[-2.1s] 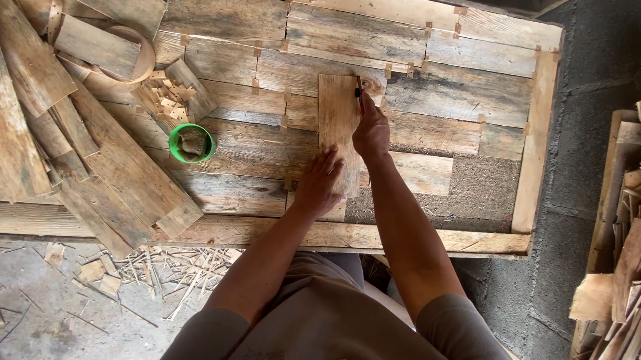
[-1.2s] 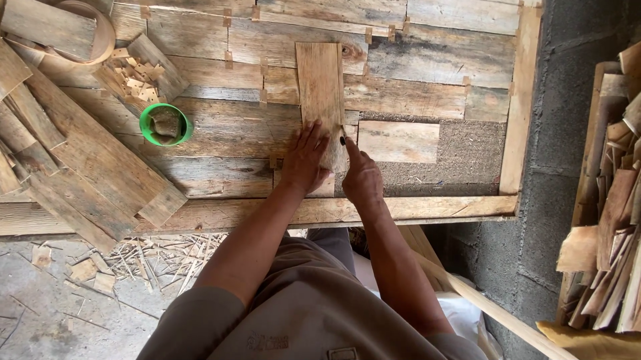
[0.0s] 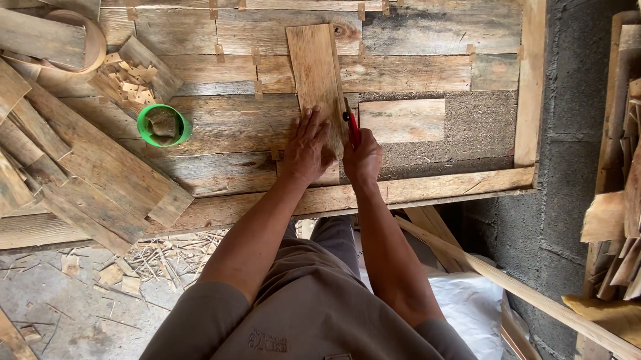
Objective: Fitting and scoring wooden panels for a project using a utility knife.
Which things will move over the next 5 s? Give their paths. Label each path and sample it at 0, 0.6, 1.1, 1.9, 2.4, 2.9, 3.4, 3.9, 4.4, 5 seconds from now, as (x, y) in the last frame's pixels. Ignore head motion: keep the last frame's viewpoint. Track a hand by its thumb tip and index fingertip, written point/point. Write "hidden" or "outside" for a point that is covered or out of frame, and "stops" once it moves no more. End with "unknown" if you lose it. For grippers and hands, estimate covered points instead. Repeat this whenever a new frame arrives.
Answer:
red utility knife: (353, 127) (406, 193) (425, 260) (428, 241) (431, 236) (413, 211) (397, 158) (437, 123) (445, 123) (465, 154)
long wood veneer panel: (314, 90) (314, 90) (314, 89) (292, 85) (255, 83) (259, 87) (264, 89) stops
short wood veneer panel: (402, 121) (402, 121) (402, 121) (402, 121) (402, 121) (402, 121) (402, 121) (402, 121) (398, 117) (421, 91)
left hand: (336, 163)/(327, 118) (335, 151)/(326, 116) (308, 123)/(338, 119) (305, 112)/(309, 106) (281, 59)/(287, 62) (288, 66)/(288, 62) (302, 95)/(292, 63) (296, 106)/(295, 61) (297, 109)/(296, 72) (322, 104)/(307, 88)
right hand: (350, 139)/(355, 137) (391, 201)/(397, 198) (410, 254)/(418, 252) (412, 239)/(420, 235) (415, 233)/(421, 229) (400, 212)/(406, 206) (398, 162)/(398, 159) (404, 140)/(449, 128) (411, 137)/(447, 136) (443, 150)/(440, 154)

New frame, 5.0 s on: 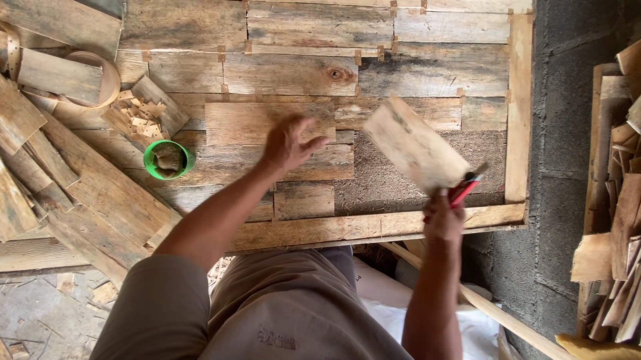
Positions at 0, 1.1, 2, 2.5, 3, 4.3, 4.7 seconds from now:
red utility knife: (462, 191) (337, 170) (333, 169) (332, 168) (332, 167) stops
short wood veneer panel: (417, 146) (316, 128) stops
left hand: (326, 140)/(312, 123) (304, 128)/(293, 112) (307, 128)/(293, 128) (307, 128)/(293, 127) (308, 128)/(293, 127) (305, 120)/(294, 127) (306, 119)/(293, 127)
right hand: (441, 187)/(438, 190) (330, 178)/(340, 165) (329, 173)/(336, 162) stops

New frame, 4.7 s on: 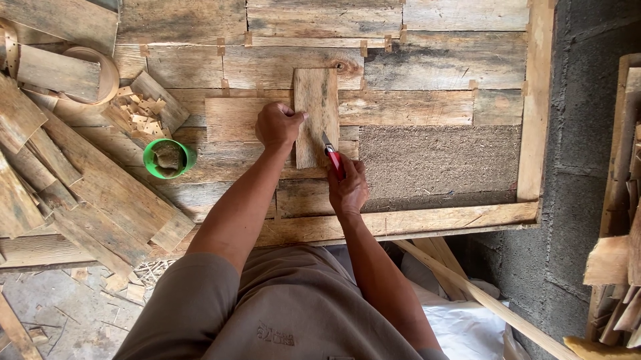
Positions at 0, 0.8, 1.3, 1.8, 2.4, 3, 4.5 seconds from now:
red utility knife: (334, 158) (336, 161) (360, 144) (345, 118) (344, 113) (343, 129) (342, 153)
left hand: (306, 112)/(293, 120) (304, 106)/(312, 107) (322, 115)/(320, 121) (328, 138)/(320, 118) (327, 128)/(321, 131) (318, 128)/(318, 125) (323, 116)/(327, 111)
right hand: (328, 164)/(338, 155) (328, 165)/(339, 155) (361, 155)/(366, 138) (349, 127)/(346, 111) (350, 124)/(346, 111) (351, 135)/(346, 124) (347, 173)/(346, 153)

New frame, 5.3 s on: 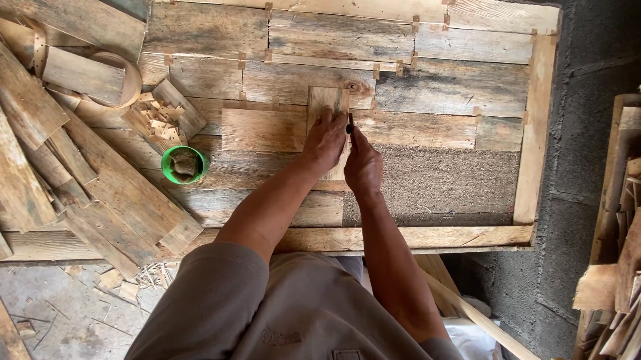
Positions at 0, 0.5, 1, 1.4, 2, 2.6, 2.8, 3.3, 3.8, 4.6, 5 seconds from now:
red utility knife: (352, 133) (352, 138) (350, 154) (350, 162) (350, 168) (358, 140) (356, 129) (354, 131) (351, 151) (351, 170) (357, 167)
left hand: (330, 148)/(334, 127) (331, 144)/(342, 134) (328, 145)/(328, 134) (327, 144)/(329, 133) (333, 146)/(331, 129) (330, 142)/(329, 140) (334, 142)/(339, 118) (332, 142)/(334, 136) stops
right hand: (356, 141)/(355, 129) (358, 144)/(354, 133) (357, 164)/(351, 147) (356, 174)/(351, 158) (355, 182)/(351, 166) (363, 150)/(359, 134) (361, 139)/(357, 124) (358, 138)/(356, 125) (358, 161)/(352, 147) (356, 187)/(353, 167) (363, 181)/(359, 165)

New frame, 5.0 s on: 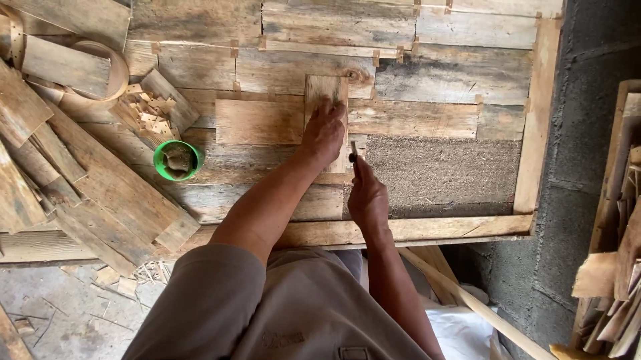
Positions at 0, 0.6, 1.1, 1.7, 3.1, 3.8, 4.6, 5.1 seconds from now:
red utility knife: (355, 161) (349, 121) (345, 134) (340, 159) (350, 123) (344, 138) (341, 159) (345, 164)
left hand: (327, 138)/(327, 128) (330, 144)/(330, 129) (330, 137)/(337, 126) (328, 139)/(327, 129) (333, 138)/(338, 118) (332, 141)/(340, 132) (331, 142)/(330, 125) (335, 145)/(329, 136)
right hand: (361, 175)/(357, 159) (356, 134)/(353, 116) (354, 141)/(349, 129) (354, 171)/(350, 156) (357, 135)/(357, 118) (357, 143)/(351, 134) (356, 171)/(352, 156) (354, 175)/(353, 156)

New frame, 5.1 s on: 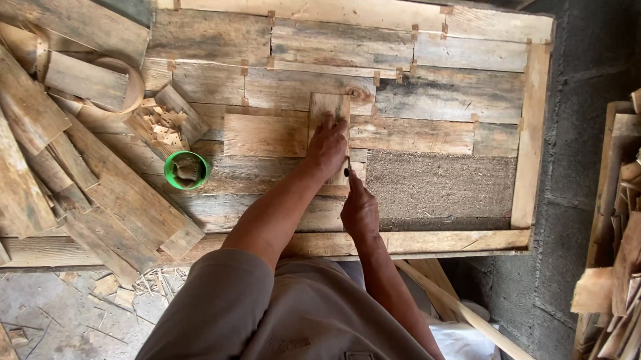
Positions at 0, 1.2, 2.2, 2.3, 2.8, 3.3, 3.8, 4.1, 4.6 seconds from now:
red utility knife: (350, 174) (396, 183) (418, 192) stops
long wood veneer panel: (286, 136) (286, 136) (286, 136) (286, 136) (286, 139) (298, 148) (303, 172) (304, 188) (291, 207)
short wood veneer panel: (329, 138) (329, 138) (339, 136) (378, 129) (413, 130) (413, 136) stops
left hand: (335, 157)/(329, 149) (328, 135)/(329, 121) (305, 168)/(296, 148) (299, 158)/(294, 133) (288, 163)/(298, 108) (300, 170)/(305, 122) (303, 194)/(310, 145) (306, 211)/(307, 161) (297, 232)/(296, 185)
right hand: (354, 186)/(353, 168) (390, 203)/(397, 172) (356, 173)/(358, 170) (381, 170)/(386, 167) (403, 161)/(407, 156) (366, 146)/(364, 148) (381, 153)/(365, 149) (374, 162)/(364, 160) (367, 189)/(359, 188)

